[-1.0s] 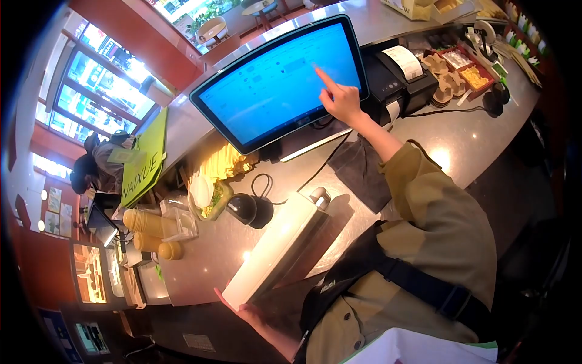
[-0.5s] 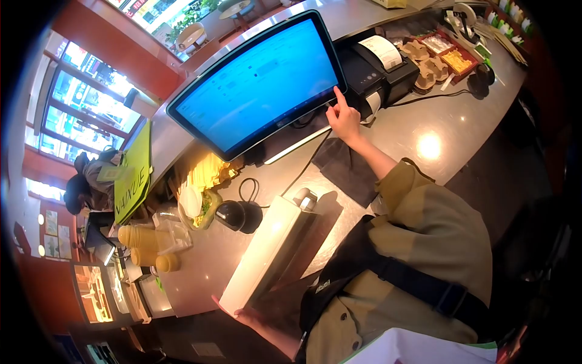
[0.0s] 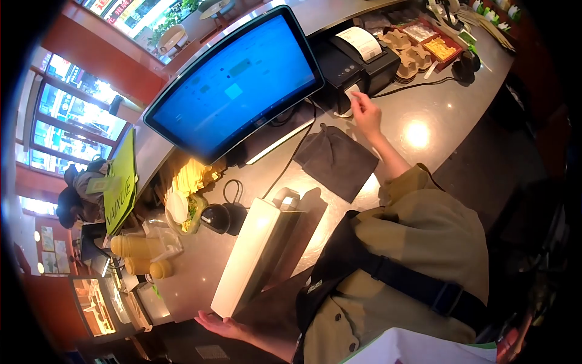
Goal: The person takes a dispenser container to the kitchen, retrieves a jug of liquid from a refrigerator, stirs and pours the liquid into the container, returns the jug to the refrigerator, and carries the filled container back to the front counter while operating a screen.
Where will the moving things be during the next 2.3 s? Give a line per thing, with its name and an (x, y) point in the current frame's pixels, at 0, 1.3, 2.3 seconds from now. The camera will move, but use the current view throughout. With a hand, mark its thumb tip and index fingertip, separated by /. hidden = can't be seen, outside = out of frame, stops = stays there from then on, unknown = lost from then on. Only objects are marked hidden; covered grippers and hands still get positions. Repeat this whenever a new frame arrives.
white rectangular dispenser container: (254, 256) (261, 249) (262, 246)
left hand: (228, 319)/(199, 315) (265, 270)/(236, 237) (272, 270)/(229, 236)
right hand: (353, 100)/(353, 94) (363, 87)/(364, 84) (359, 86)/(359, 84)

